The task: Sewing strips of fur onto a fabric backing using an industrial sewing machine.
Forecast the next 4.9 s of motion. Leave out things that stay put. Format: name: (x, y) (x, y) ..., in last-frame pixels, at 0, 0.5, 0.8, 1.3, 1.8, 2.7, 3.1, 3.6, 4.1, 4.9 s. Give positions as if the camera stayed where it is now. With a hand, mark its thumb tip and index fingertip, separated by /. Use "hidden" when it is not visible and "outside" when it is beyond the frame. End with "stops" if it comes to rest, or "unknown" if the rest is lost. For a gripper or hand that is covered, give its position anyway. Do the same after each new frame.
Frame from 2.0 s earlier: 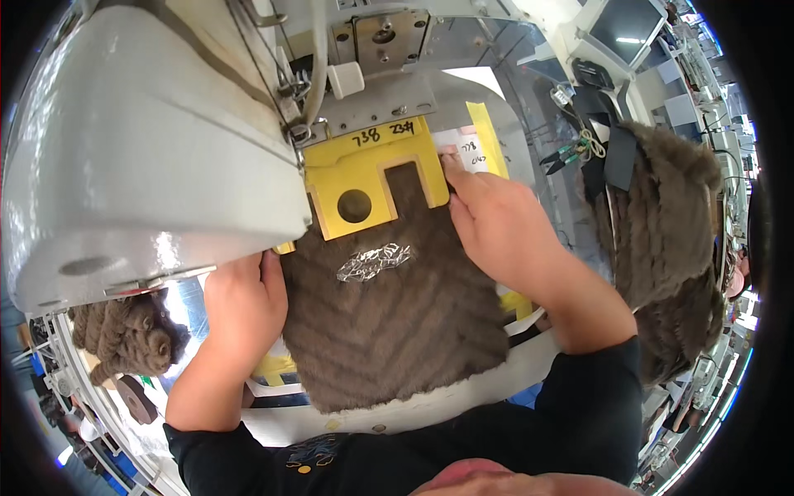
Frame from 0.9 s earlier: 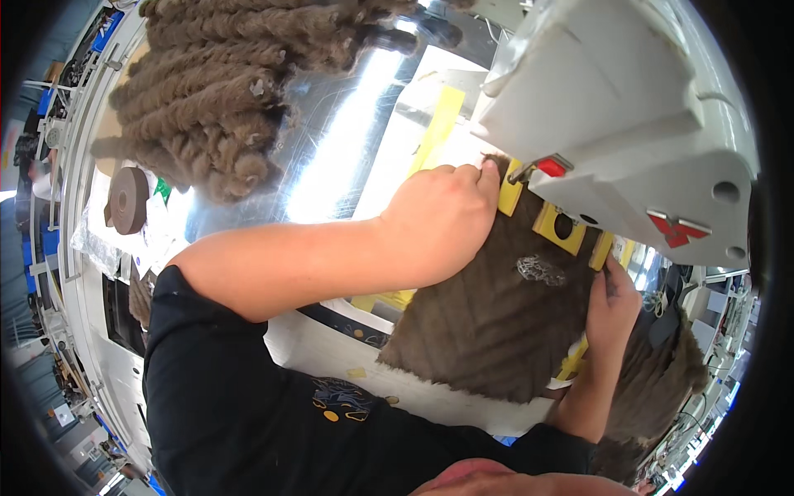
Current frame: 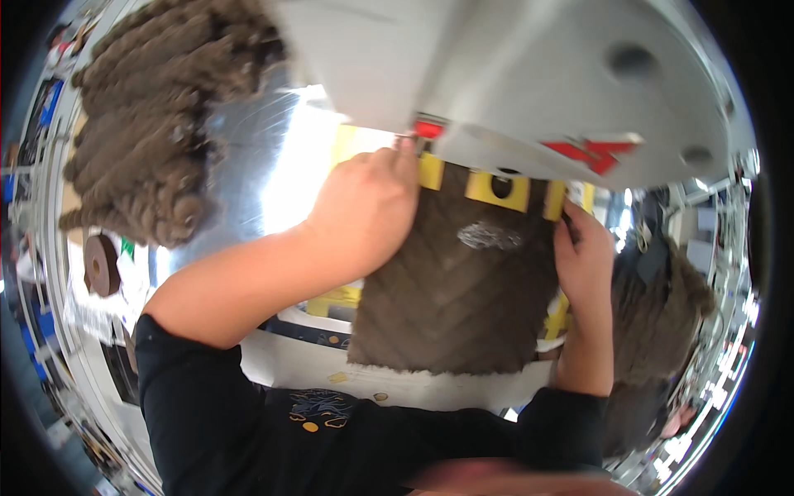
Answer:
brown fur panel with silver logo: (465, 279) (457, 274) (454, 276) (458, 280) (459, 253) (482, 304) stops
twisted brown fur strip: hidden hidden hidden hidden hidden outside (558, 370) (506, 388) (493, 376) (433, 347)
left hand: (390, 189)/(399, 165) (384, 174)/(389, 164) (382, 174)/(391, 154) (434, 206)/(439, 151) (263, 165)/(272, 127) unknown
right hand: (562, 223)/(564, 204) (559, 222)/(559, 197) (560, 223)/(560, 194) (559, 221)/(564, 192) (559, 211)/(561, 181) (505, 420)/(556, 374) (605, 319)/(637, 299) (613, 325)/(660, 308) (594, 300)/(619, 285) (508, 329)/(524, 310)

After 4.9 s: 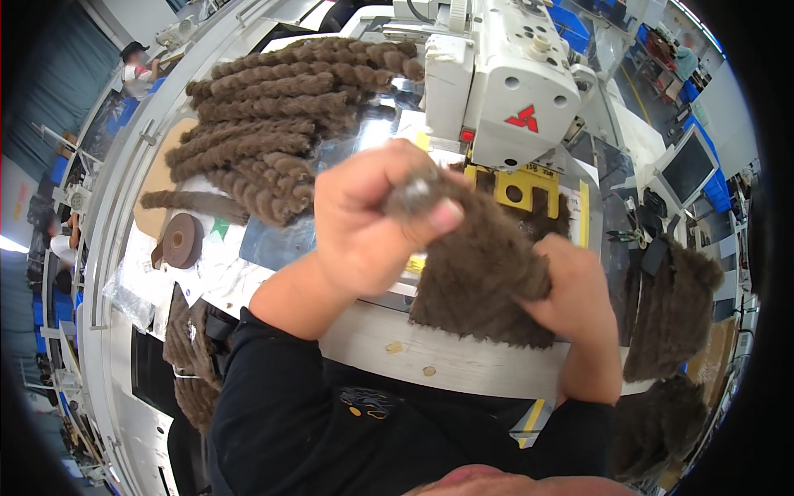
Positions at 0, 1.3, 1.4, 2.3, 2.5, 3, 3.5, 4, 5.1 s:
twisted brown fur strip: (478, 236) (518, 333) (518, 334) (464, 287) (465, 289) (468, 282) stops
left hand: (463, 222)/(456, 193) (501, 291)/(538, 282) (498, 300)/(536, 284) (466, 242)/(499, 231) (452, 252)/(495, 228) (467, 220)/(488, 198) (471, 206)/(484, 193) stops
right hand: (530, 278)/(537, 253) (531, 309)/(551, 291) (533, 312)/(556, 291) (499, 187)/(507, 190) (498, 190)/(504, 186) (492, 181)/(504, 162) (495, 183)/(501, 163) (495, 174)/(504, 165) (515, 204)/(496, 188)

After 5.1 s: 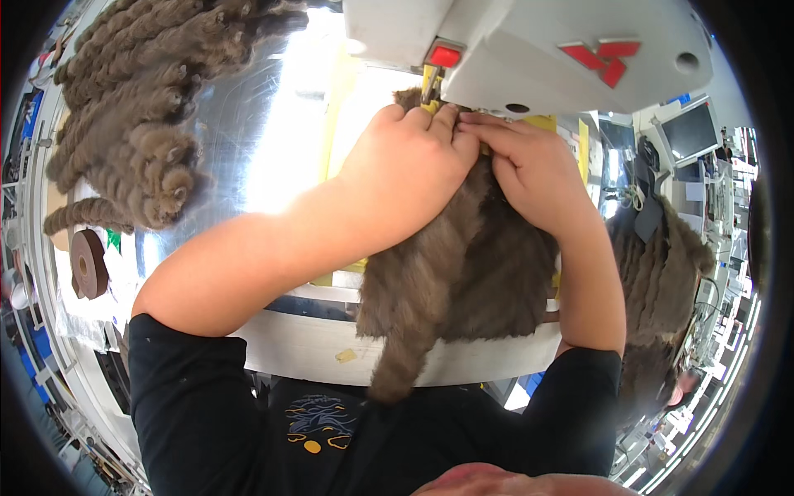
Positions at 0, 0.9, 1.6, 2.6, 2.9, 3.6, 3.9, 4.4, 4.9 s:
twisted brown fur strip: (428, 263) (435, 255) (437, 258) (459, 269) (460, 276) (460, 267) (460, 260) (445, 256) (427, 249)
left hand: (435, 159)/(450, 133) (429, 157)/(442, 135) (427, 162)/(452, 132) (452, 208)/(482, 182) (456, 208)/(481, 181) (454, 182)/(477, 150) (448, 174)/(471, 137) (426, 167)/(456, 134) (395, 169)/(441, 123)
right hand: (499, 153)/(471, 127) (488, 154)/(470, 135) (498, 157)/(480, 140) (514, 145)/(485, 132) (517, 144)/(486, 130) (517, 125)/(508, 114) (516, 113)/(508, 98) (503, 107)/(494, 90) (494, 158)/(463, 132)

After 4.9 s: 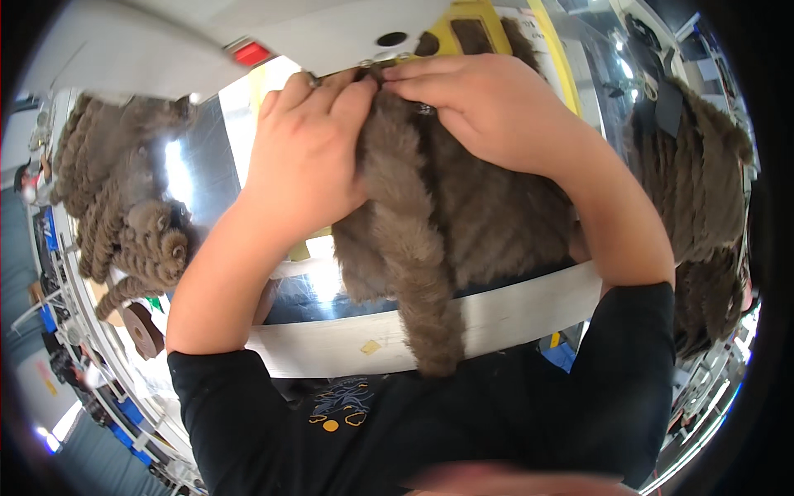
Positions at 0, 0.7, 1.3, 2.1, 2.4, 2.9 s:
twisted brown fur strip: (407, 223) (390, 221) (389, 241) (400, 245) (411, 253) (387, 252)
left hand: (346, 153)/(367, 89) (340, 151)/(359, 86) (333, 179)/(362, 113) (340, 177)/(369, 114) (351, 190)/(378, 112) (415, 343)/(438, 312)
right hand: (445, 99)/(399, 86) (428, 115)/(425, 116) (438, 150)/(435, 148) (444, 145)/(437, 143) (450, 137)/(423, 132) (444, 131)/(403, 113)

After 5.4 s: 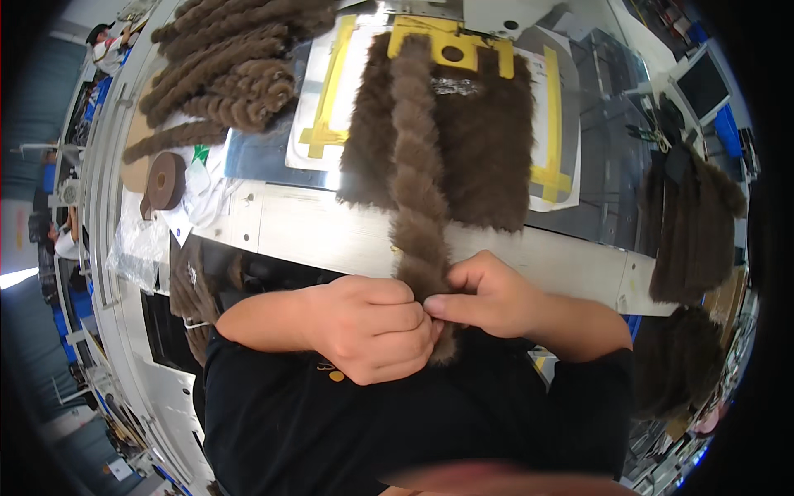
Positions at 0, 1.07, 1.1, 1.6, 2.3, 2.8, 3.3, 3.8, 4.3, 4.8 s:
twisted brown fur strip: (419, 192) (419, 158) (422, 157) (436, 144) (456, 163) (446, 145) (454, 155) (454, 159) stops
left hand: (428, 327)/(422, 327) (467, 276)/(480, 251) (470, 269)/(481, 246) (470, 245)/(470, 225) (480, 122)/(517, 90) (476, 118)/(497, 94) (475, 93)/(488, 79) (471, 85)/(484, 70) stops
right hand: (429, 305)/(446, 323) (494, 279)/(508, 273) (498, 274)/(512, 267) (487, 255)/(503, 228) (524, 83)/(523, 87) (491, 72)/(497, 67) (492, 64)/(499, 51) (501, 63)/(505, 47) (501, 57)/(505, 44) (524, 79)/(521, 66)

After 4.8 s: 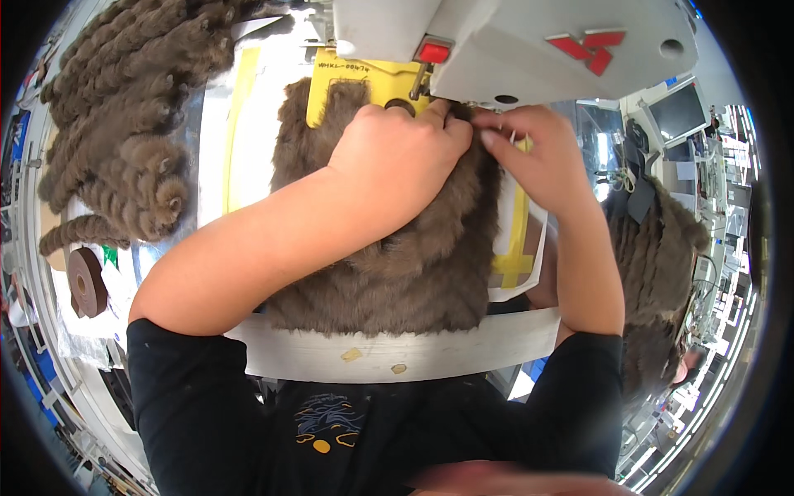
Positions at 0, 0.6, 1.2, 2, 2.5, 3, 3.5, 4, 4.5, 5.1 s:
twisted brown fur strip: (399, 254) (404, 256) (404, 257) (411, 258) (413, 253) (442, 259) (446, 247) (452, 225) (427, 217) (399, 226)
left hand: (424, 148)/(435, 133) (429, 153)/(438, 133) (429, 158)/(436, 139) (435, 154)/(440, 143) (434, 160)/(445, 139) (426, 190)/(455, 151) (426, 182)/(456, 137) (420, 168)/(447, 124) (412, 151)/(432, 121) (402, 143)/(418, 125)
right hand: (491, 136)/(486, 114) (487, 157)/(469, 144) (482, 153)/(464, 132) (495, 148)/(485, 144) (504, 144)/(471, 121) (506, 135)/(477, 119) (512, 126)/(483, 112) (506, 108)/(501, 97) (499, 110)/(490, 100) (489, 147)/(456, 124)

